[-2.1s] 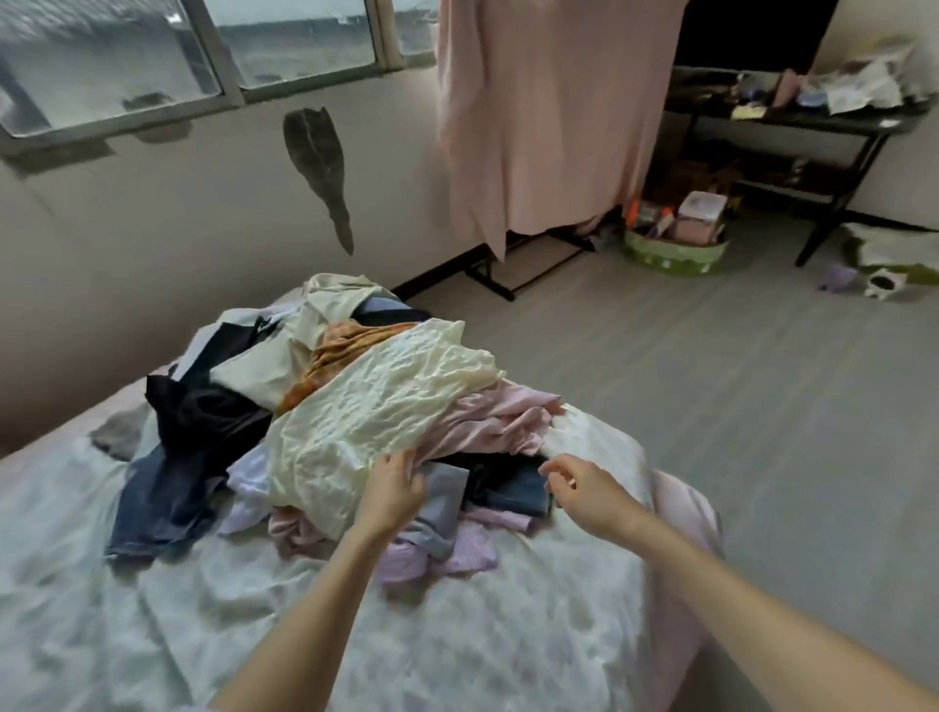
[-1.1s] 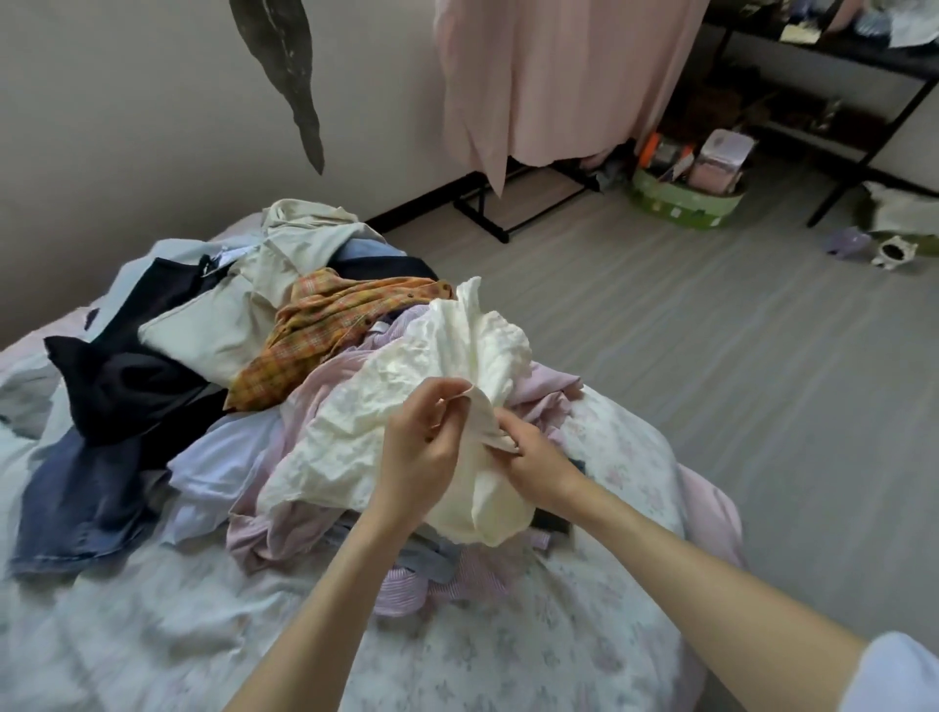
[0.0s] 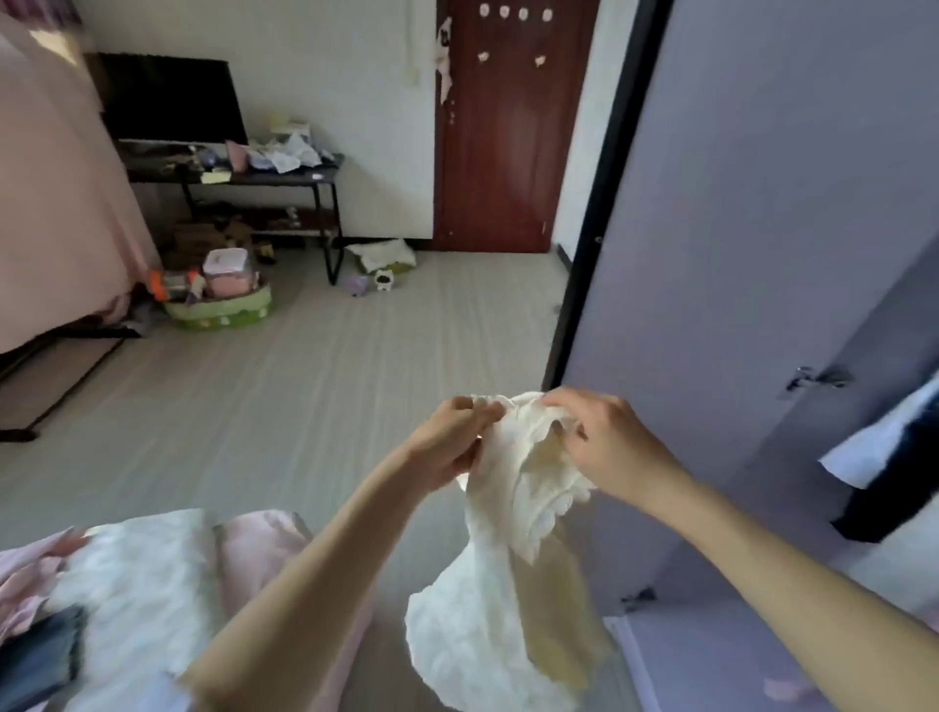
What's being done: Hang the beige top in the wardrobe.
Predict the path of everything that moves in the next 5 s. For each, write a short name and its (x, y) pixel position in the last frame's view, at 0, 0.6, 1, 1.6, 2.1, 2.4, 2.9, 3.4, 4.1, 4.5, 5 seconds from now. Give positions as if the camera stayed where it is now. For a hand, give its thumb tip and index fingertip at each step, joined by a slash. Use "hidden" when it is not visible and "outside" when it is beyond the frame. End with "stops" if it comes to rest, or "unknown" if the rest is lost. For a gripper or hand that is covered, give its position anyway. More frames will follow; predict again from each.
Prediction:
beige short-sleeved top: (506, 565) (914, 604) outside outside outside outside outside outside outside outside outside
left hand: (506, 408)/(514, 426) (759, 478)/(784, 487) (924, 462)/(936, 471) outside outside outside outside outside outside outside (849, 412)/(865, 407)
right hand: (565, 416)/(534, 404) outside outside outside unknown

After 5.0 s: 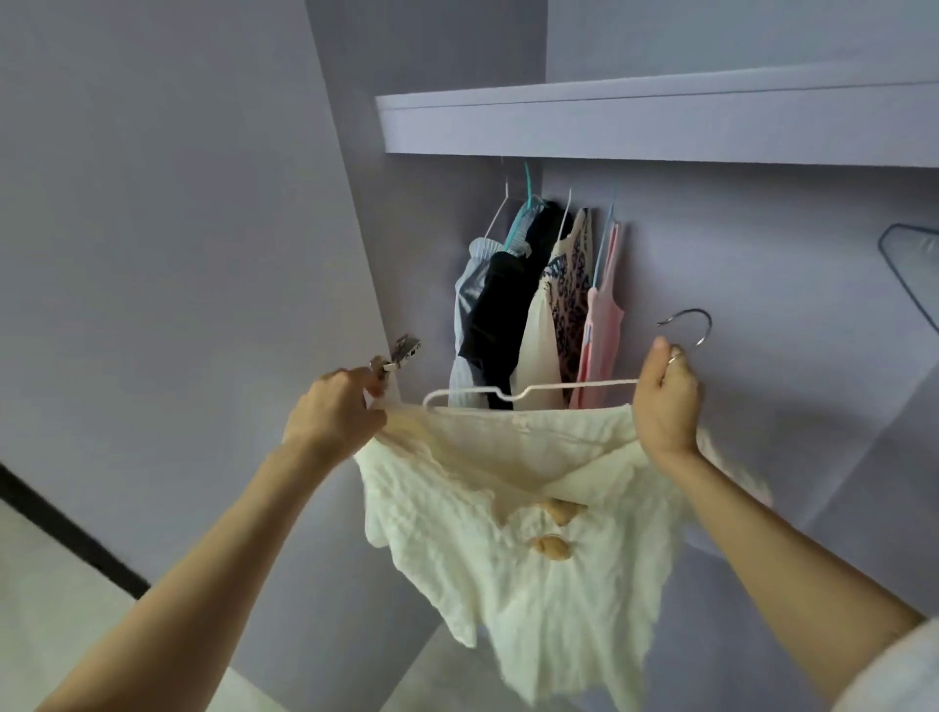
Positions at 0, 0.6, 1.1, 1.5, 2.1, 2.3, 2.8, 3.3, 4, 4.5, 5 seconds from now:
beige short-sleeved top: (528, 536) (495, 540) (520, 534) (508, 522) (449, 526) (453, 518) (466, 525) (478, 522) (575, 545) (774, 629) (709, 544)
white hanger: (602, 391) (545, 423) (543, 403) (525, 384) (485, 393) (474, 386) (467, 390) (480, 382) (565, 409) (767, 440) (772, 341)
left hand: (371, 408)/(383, 393) (460, 412)/(448, 413) (446, 417)/(450, 409) (421, 393)/(426, 399) (374, 395)/(382, 411) (363, 398)/(374, 410) (362, 404)/(374, 418) (375, 398)/(383, 405) (467, 411)/(475, 401) (543, 406)/(557, 400) (607, 348)/(598, 315)
right hand: (663, 338)/(645, 370) (562, 382)/(562, 395) (565, 361)/(559, 374) (625, 383)/(609, 362) (589, 409)/(584, 392) (598, 407)/(593, 404) (610, 404)/(592, 402) (636, 396)/(617, 372) (703, 473)/(696, 470) (883, 553)/(891, 545) (785, 426)/(798, 433)

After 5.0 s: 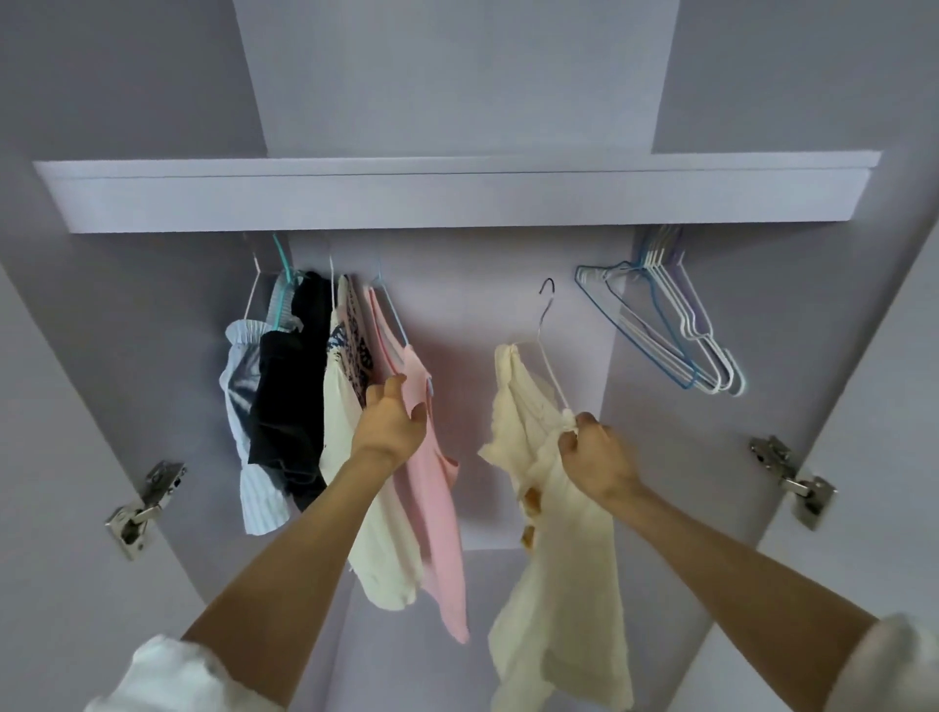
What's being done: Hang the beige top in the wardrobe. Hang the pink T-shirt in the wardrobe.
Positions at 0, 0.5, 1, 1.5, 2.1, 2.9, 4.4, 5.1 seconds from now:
beige short-sleeved top: (558, 543) (488, 453) (449, 435) (436, 350) stops
white hanger: (549, 360) (461, 302) (428, 291) (427, 275) stops
left hand: (421, 401)/(401, 373) (412, 371)/(390, 368) (357, 374)/(349, 382) (383, 454)/(364, 420) outside unknown
right hand: (571, 422)/(578, 423) (500, 368)/(500, 346) (454, 345)/(454, 338) (449, 450)/(447, 423) outside unknown

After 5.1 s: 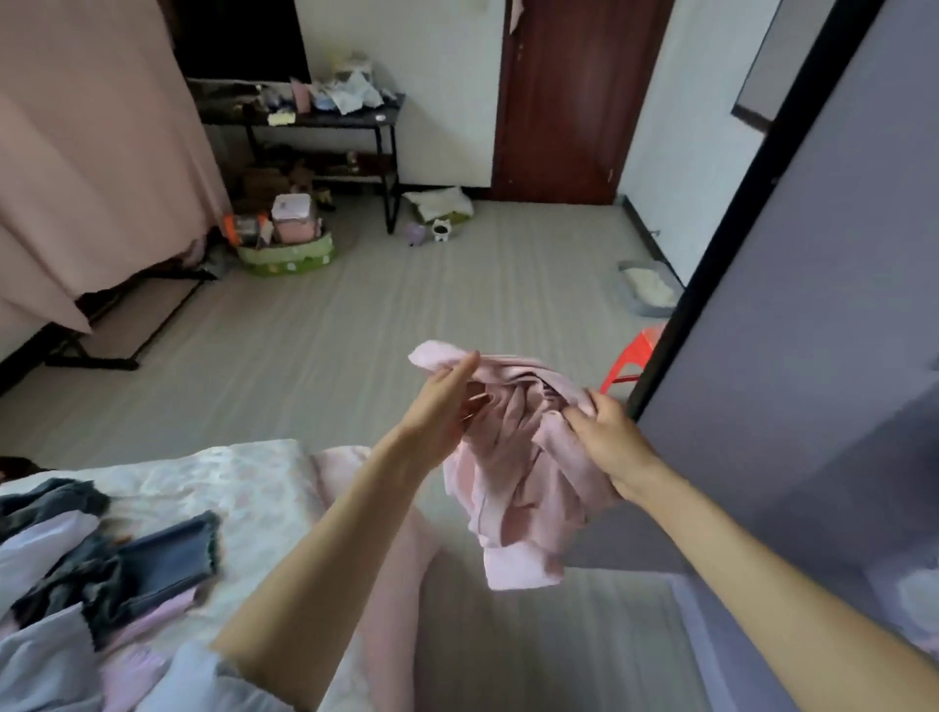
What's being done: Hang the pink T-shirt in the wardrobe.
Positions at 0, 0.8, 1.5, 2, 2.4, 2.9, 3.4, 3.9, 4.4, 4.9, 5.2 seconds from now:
pink printed T-shirt: (516, 462) (773, 605) (901, 622) outside outside outside outside outside (887, 622) outside outside
left hand: (481, 352)/(505, 372) (808, 417)/(832, 446) outside outside outside outside outside outside outside outside outside
right hand: (563, 408)/(558, 412) (842, 550)/(824, 530) outside outside unknown

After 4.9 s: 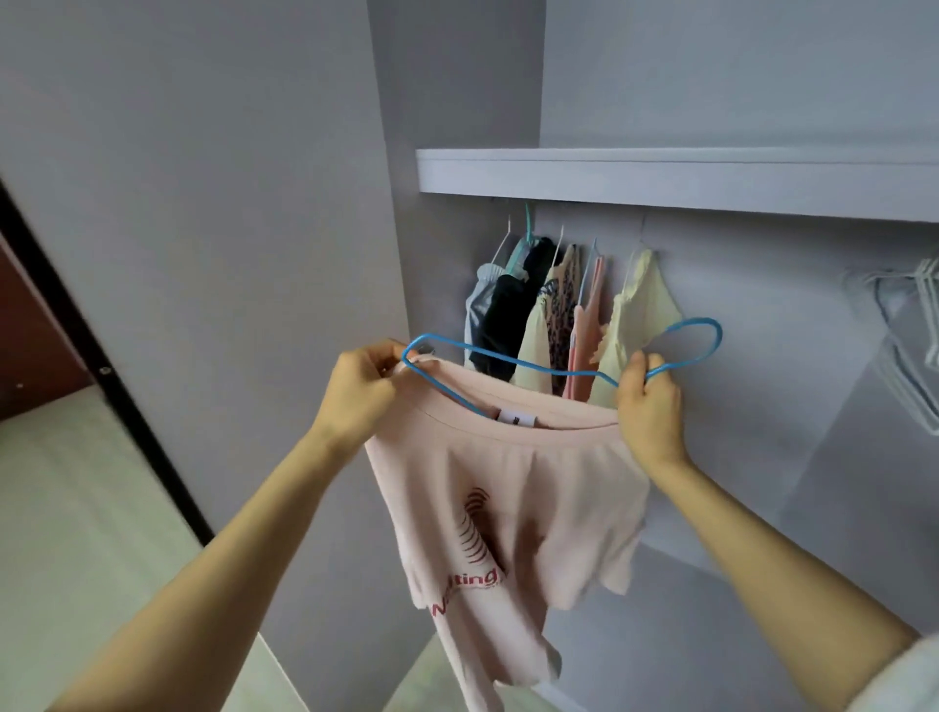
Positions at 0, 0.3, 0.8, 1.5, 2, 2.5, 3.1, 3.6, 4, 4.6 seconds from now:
pink printed T-shirt: (499, 521) (514, 518) (491, 525) (527, 536) (534, 539) (530, 549) (538, 549) (534, 557) (520, 557) (563, 578)
blue hanger: (565, 382) (577, 361) (553, 393) (541, 394) (549, 394) (562, 380) (563, 385) (560, 395) (524, 380) (595, 427)
left hand: (423, 363)/(430, 369) (411, 386)/(418, 375) (459, 332)/(461, 333) (434, 384)/(435, 395) (460, 397)/(450, 404) (424, 433)/(394, 456) (473, 409)/(468, 416) (481, 409)/(474, 416) (433, 395)/(429, 404) (514, 436)/(503, 448)
right hand: (640, 352)/(630, 374) (648, 313)/(644, 332) (626, 392)/(604, 391) (549, 338)/(560, 363) (550, 352)/(561, 378) (573, 336)/(579, 357) (567, 336)/(568, 362) (556, 352)/(561, 376) (597, 396)/(583, 400) (710, 492)/(734, 516)

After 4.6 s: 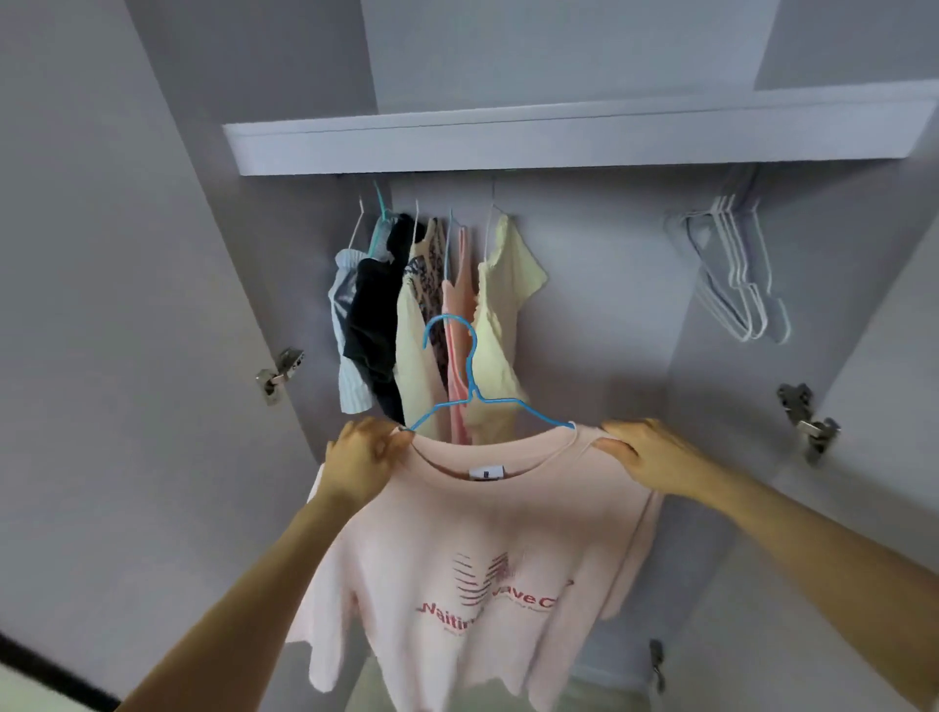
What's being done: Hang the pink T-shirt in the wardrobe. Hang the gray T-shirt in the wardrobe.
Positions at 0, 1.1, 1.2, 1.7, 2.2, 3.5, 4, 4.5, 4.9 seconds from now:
pink printed T-shirt: (477, 558) (568, 399) (552, 380) (540, 343) (536, 363) hidden hidden hidden hidden
blue hanger: (477, 404) (568, 255) (553, 242) (536, 224) (541, 223) hidden hidden hidden hidden
left hand: (404, 428)/(396, 443) (498, 323)/(478, 291) (499, 313)/(476, 282) (486, 299)/(481, 303) (463, 368)/(454, 344) unknown
right hand: (592, 438)/(615, 453) (602, 317)/(609, 325) (587, 305)/(595, 312) (554, 277)/(560, 281) (546, 377)/(549, 354) unknown

